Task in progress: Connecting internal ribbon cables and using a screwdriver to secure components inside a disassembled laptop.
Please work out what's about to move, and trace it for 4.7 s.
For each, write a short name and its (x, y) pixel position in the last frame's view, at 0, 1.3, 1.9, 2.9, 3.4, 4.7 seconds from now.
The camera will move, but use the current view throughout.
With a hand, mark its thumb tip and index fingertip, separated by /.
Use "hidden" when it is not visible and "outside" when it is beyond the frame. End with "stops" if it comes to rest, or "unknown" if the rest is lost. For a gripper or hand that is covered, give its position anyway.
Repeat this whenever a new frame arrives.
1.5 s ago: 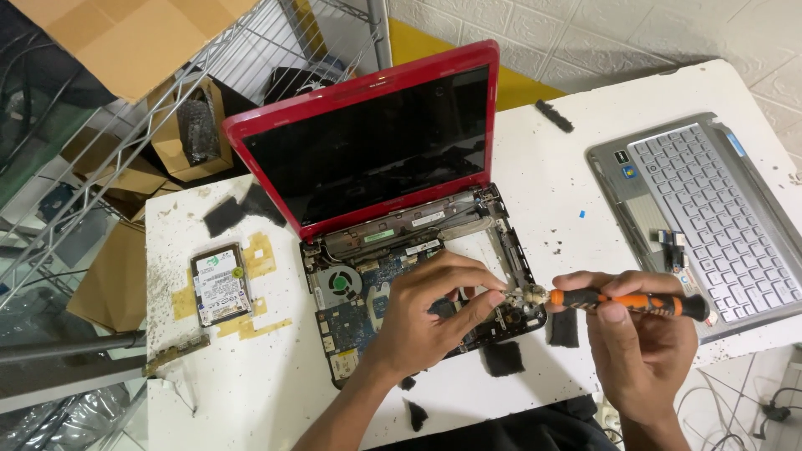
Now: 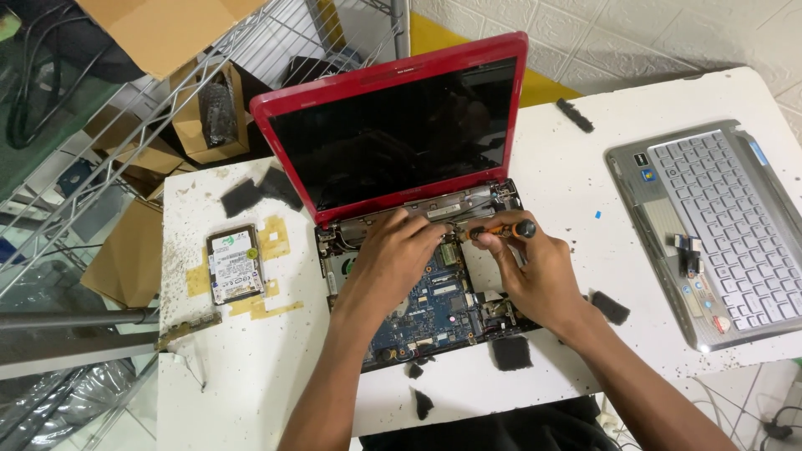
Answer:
orange and black screwdriver: (499, 231) (476, 226) hidden hidden hidden hidden
right hand: (485, 235)/(486, 225) (469, 239)/(455, 222) (480, 222)/(461, 223) (469, 219)/(454, 219) (465, 214)/(466, 226) (470, 214)/(471, 225)

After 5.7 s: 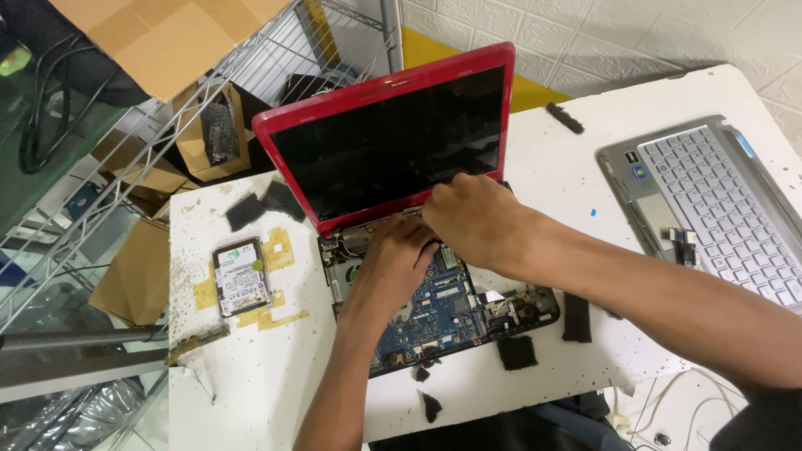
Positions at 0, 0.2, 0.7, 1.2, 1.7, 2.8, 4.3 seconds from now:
orange and black screwdriver: hidden hidden hidden hidden (502, 214) (490, 215) (445, 222)
left hand: (438, 242)/(433, 247) (438, 243)/(436, 245) (440, 244)/(441, 240) (440, 248)/(441, 241) (428, 248)/(428, 242) (424, 252)/(433, 241) (393, 228)/(413, 217)
right hand: (457, 218)/(460, 225) (455, 220)/(460, 229) (456, 212)/(462, 222) (457, 212)/(465, 218) (507, 227)/(511, 208) (470, 231)/(480, 226) (446, 239)/(471, 240)

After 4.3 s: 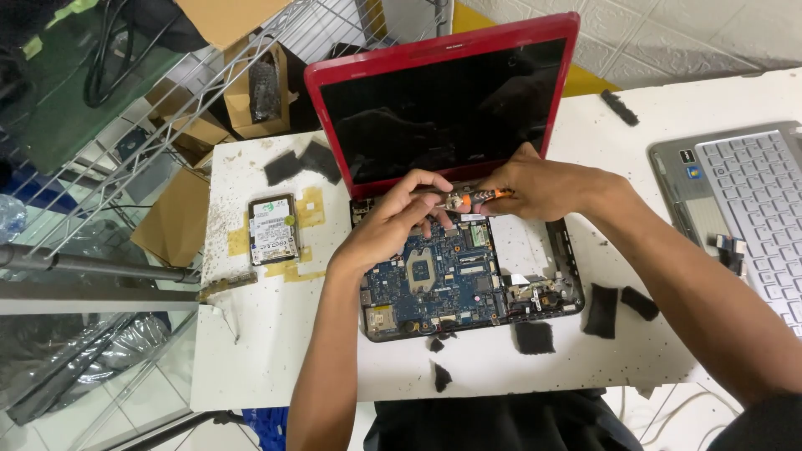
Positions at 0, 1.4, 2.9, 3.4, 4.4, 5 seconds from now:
orange and black screwdriver: (481, 197) (494, 206) (467, 208) (474, 199) (476, 210) (479, 211)
left hand: (428, 196)/(450, 187) (460, 206)/(464, 199) (444, 229)/(445, 227) (448, 222)/(444, 227) stops
right hand: (479, 213)/(505, 217) (488, 222)/(482, 218) (465, 225)/(463, 217) (468, 214)/(468, 212) (473, 223)/(482, 231) (470, 223)/(483, 231)

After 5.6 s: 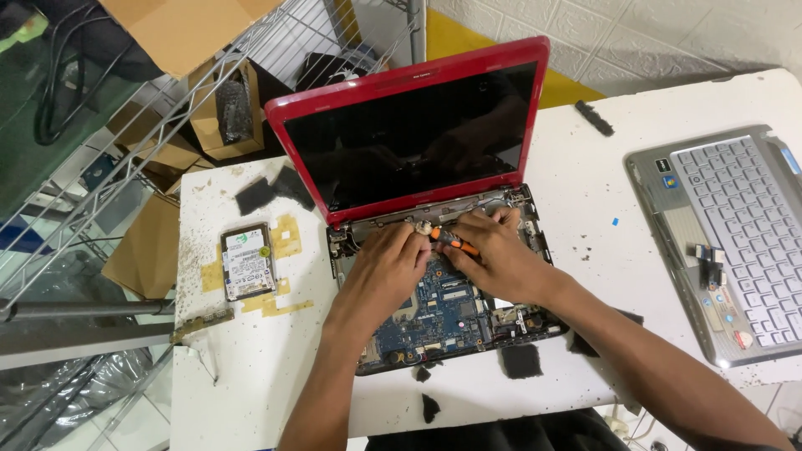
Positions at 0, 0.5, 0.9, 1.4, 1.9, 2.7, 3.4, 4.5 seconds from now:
orange and black screwdriver: (451, 239) (448, 238) (439, 239) (435, 241) (441, 241) (606, 244) (639, 257) (651, 268)
left hand: (427, 250)/(418, 259) (427, 260)/(418, 263) (424, 261)/(417, 262) (425, 262)/(415, 262) (425, 260)/(417, 261) (433, 266)/(432, 257) (462, 277)/(454, 242) (476, 249)/(477, 239)
right hand: (445, 255)/(463, 262) (445, 253)/(453, 258) (435, 259)/(452, 258) (434, 260)/(441, 252) (437, 261)/(449, 254) (579, 242)/(560, 243) (602, 253)/(584, 257) (635, 265)/(619, 265)

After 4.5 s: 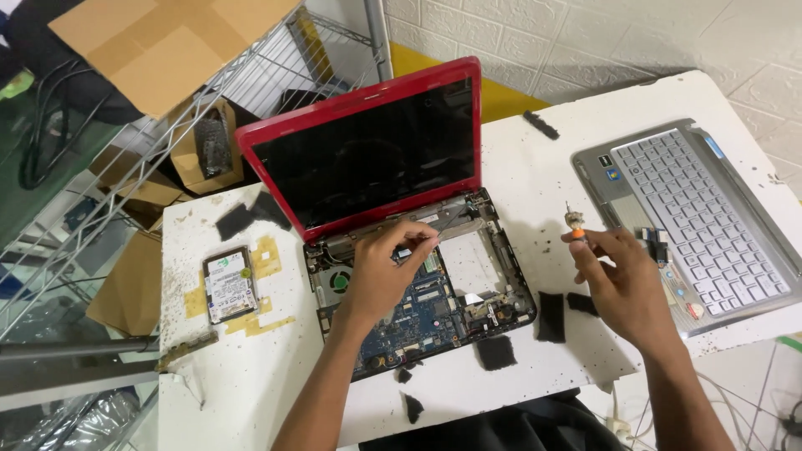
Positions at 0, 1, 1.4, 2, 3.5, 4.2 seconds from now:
orange and black screwdriver: (580, 241) (598, 251) stops
thin black wire: (449, 227) (462, 231) (457, 224) (490, 219) (501, 195) (474, 217)
left hand: (436, 244)/(436, 235) (442, 258)/(445, 262) (441, 249)/(445, 242) (484, 224)/(489, 198) (478, 219)/(476, 217) (484, 221)/(488, 209)
right hand: (578, 245)/(569, 249) (492, 241)/(476, 229) (470, 224)/(459, 215) (507, 211)/(497, 213) (532, 187)/(520, 182) (560, 306)/(545, 270)

